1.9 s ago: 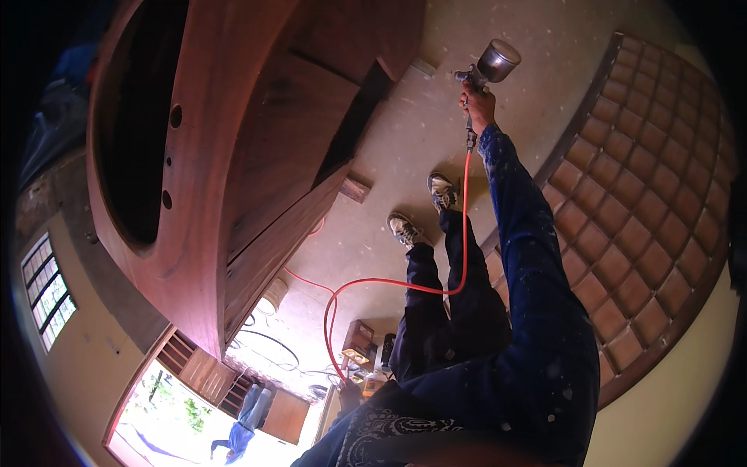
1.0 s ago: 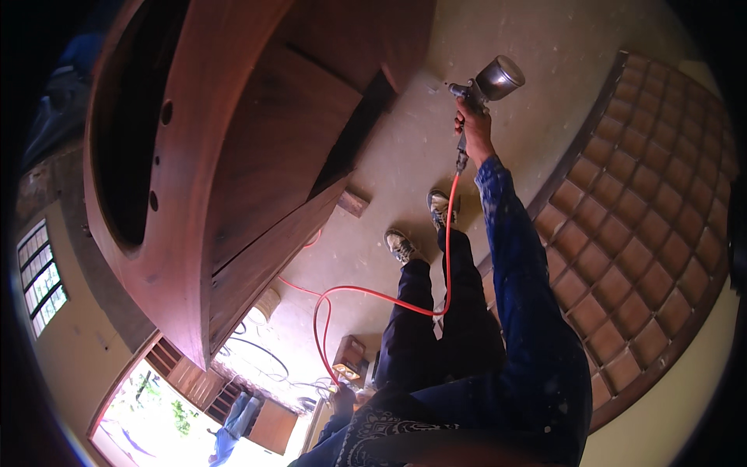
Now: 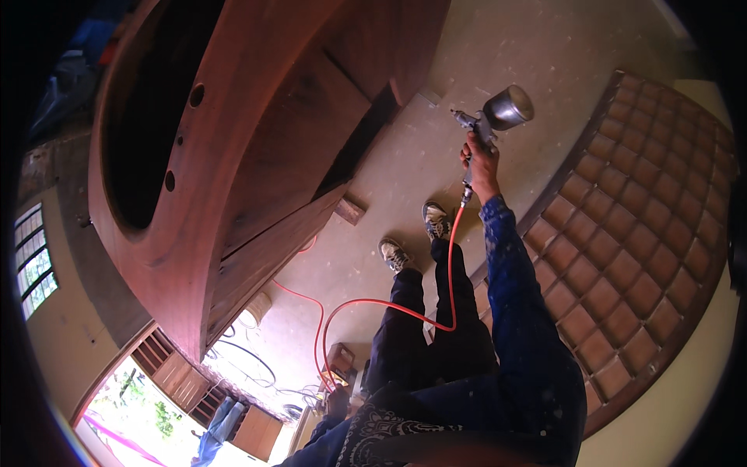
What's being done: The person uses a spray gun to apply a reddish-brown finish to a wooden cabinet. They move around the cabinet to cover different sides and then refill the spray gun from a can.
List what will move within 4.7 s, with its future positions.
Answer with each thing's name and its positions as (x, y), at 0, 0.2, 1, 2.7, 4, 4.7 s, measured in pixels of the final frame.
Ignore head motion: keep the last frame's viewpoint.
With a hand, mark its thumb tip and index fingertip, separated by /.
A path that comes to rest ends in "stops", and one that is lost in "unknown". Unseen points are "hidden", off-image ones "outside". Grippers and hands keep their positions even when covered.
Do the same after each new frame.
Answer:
metal spray gun with cup: (490, 120) (471, 125) (594, 165) (484, 225) (430, 256) (410, 272)
orange air hose: (360, 300) (352, 292) (349, 290) (324, 369) (337, 378) (342, 384)
left hand: (347, 386)/(349, 394) (345, 390)/(349, 399) (347, 375)/(348, 375) (388, 375)/(386, 370) stops
right hand: (468, 133)/(468, 141) (448, 133)/(451, 143) (551, 224)/(532, 197) (530, 244)/(518, 225) (471, 254)/(445, 250) (454, 270)/(425, 266)

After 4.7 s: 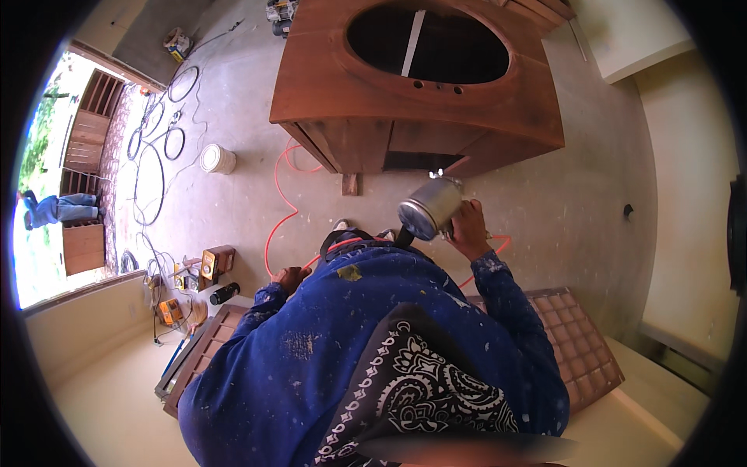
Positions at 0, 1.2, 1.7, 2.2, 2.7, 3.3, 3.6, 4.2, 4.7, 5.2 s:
metal spray gun with cup: (433, 205) (402, 199) (386, 196) (374, 206) (368, 197) (412, 239) (375, 221) (363, 206) (377, 257) (351, 209)
orange air hose: (267, 248) (263, 258) (250, 255) (255, 245) (252, 252) (247, 250) (252, 241) (250, 232) (253, 235) (253, 246)
left hand: (309, 270)/(301, 275) (303, 280)/(295, 287) (285, 279)/(280, 287) (289, 291)/(281, 294) (288, 298)/(279, 302) (286, 280)/(279, 283) (284, 287)/(275, 290) (273, 287)/(266, 288) (280, 284)/(272, 285) (276, 306)/(268, 306)
right hand: (444, 223)/(445, 206) (418, 216)/(417, 201) (404, 223)/(400, 206) (393, 222)/(390, 211) (386, 213)/(383, 206) (395, 233)/(394, 212) (389, 230)/(388, 218) (378, 223)/(377, 214) (378, 247)/(380, 237) (367, 224)/(365, 218)

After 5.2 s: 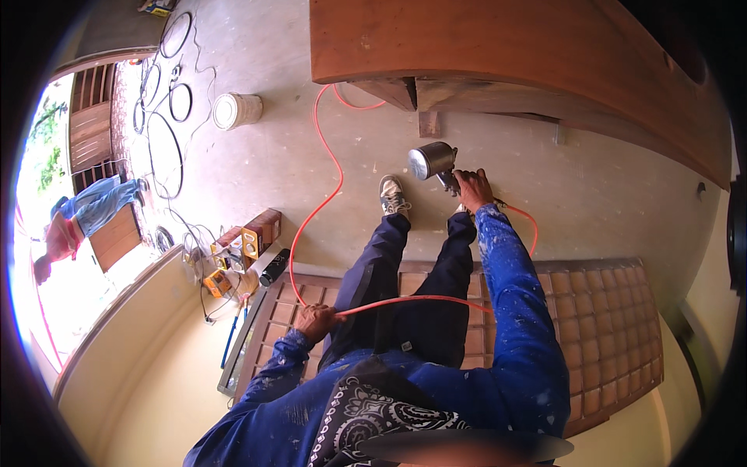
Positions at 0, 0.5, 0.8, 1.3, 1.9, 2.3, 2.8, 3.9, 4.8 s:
metal spray gun with cup: (435, 163) (489, 210) (523, 321) (431, 166) (485, 189) (482, 250) (419, 163) (417, 168) (470, 272)
orange air hose: (296, 237) (294, 231) (293, 228) (289, 241) (285, 239) (283, 238) (287, 246) (295, 249) (276, 249)
left hand: (343, 319)/(331, 317) (343, 309)/(332, 306) (344, 305)/(331, 303) (343, 312)/(333, 309) (344, 299)/(336, 295) (339, 302)/(327, 300) (338, 319)/(327, 317) (346, 323)/(334, 321) (341, 311)/(327, 309)
right hand: (459, 185)/(457, 176) (496, 226)/(499, 210) (518, 273)/(526, 256) (459, 193)/(453, 174) (493, 218)/(495, 198) (486, 252)/(491, 239) (445, 187)/(442, 177) (441, 190)/(438, 174) (466, 274)/(471, 246)

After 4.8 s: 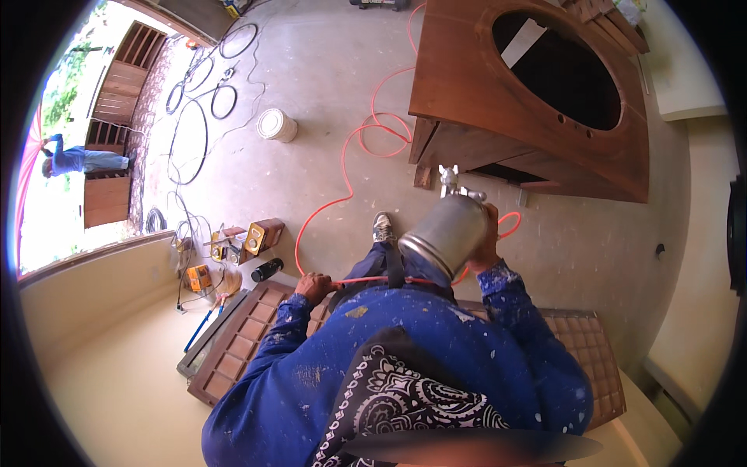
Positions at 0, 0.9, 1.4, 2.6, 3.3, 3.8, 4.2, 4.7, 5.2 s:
metal spray gun with cup: (448, 228) (405, 196) (467, 236) (334, 419) (354, 285) (228, 210) hidden hidden hidden
orange air hose: (302, 229) (285, 173) (347, 153) (393, 272) (315, 145) (230, 99) (187, 96) (341, 26) (360, 18)
left hand: (340, 287)/(328, 287) (295, 233)/(293, 225) (338, 208)/(340, 200) outside (66, 116)/(50, 172) (72, 231)/(69, 219) (275, 136)/(306, 108) (314, 33)/(347, 21) outside
right hand: (446, 231)/(450, 210) (416, 224)/(416, 211) (446, 257)/(456, 245) (335, 386)/(343, 392) (323, 264)/(338, 266) (236, 182)/(274, 159) unknown

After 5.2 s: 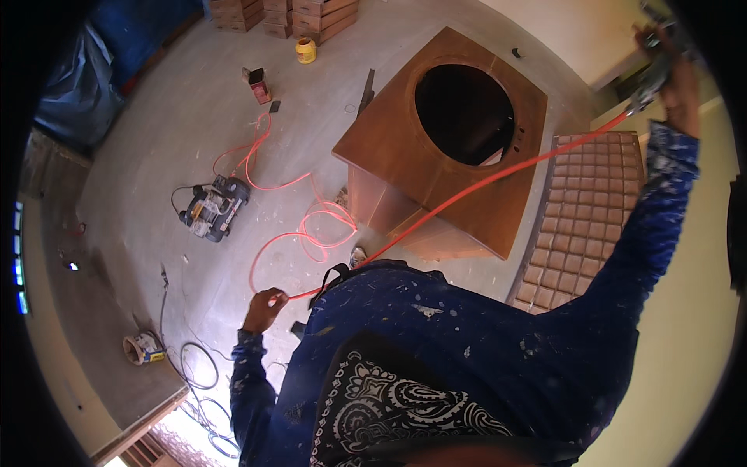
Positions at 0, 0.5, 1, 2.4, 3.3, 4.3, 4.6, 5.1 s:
metal spray gun with cup: (659, 58) (519, 64) (489, 55) (488, 84) (588, 149) (573, 171) (556, 198) (558, 146)
orange air hose: (373, 255) (346, 235) (343, 222) (361, 222) (353, 180) (352, 31) (381, 11) (432, 4)
left hand: (287, 297)/(283, 299) (227, 233)/(209, 248) (216, 227)/(197, 242) (239, 182)/(197, 184) (219, 83)/(218, 43) outside outside outside
right hand: (656, 24)/(649, 20) (500, 80)/(503, 82) (477, 71)/(481, 73) (502, 108)/(502, 112) (568, 134)/(566, 142) (560, 152)/(558, 156) (547, 179)/(544, 186) (545, 135)/(541, 141)

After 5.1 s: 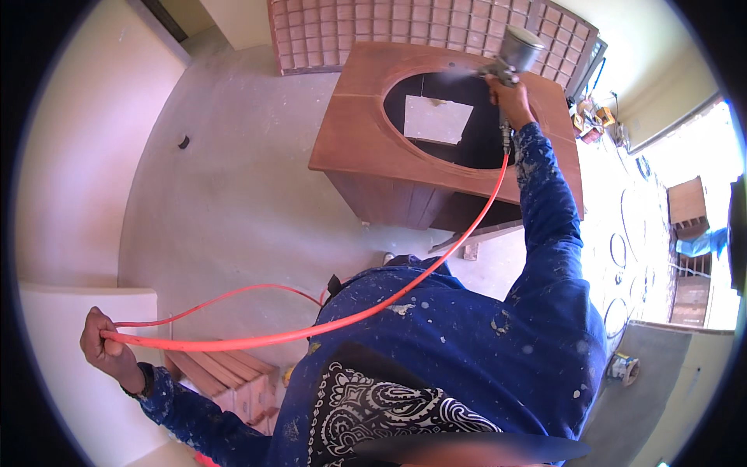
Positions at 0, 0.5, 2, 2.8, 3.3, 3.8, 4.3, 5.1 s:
metal spray gun with cup: (510, 61) (547, 91) (396, 2) (613, 67) (555, 50) (399, 5) (378, 5) (589, 71)
orange air hose: (303, 334) (230, 226) (201, 161) (283, 177) (255, 212) (194, 232) (214, 228) (256, 222)
left hand: (118, 354)/(106, 335) (95, 202)/(94, 196) (138, 101)/(143, 104) (154, 121)/(145, 128) (136, 151)/(131, 151) (104, 199)/(109, 200) unknown
right hand: (487, 76)/(491, 83) (513, 84)/(519, 88) (374, 9)/(386, 19) (585, 60)/(593, 76) (532, 54)/(540, 66) (381, 19)/(389, 23) (359, 18)/(370, 24) (567, 69)/(570, 80)

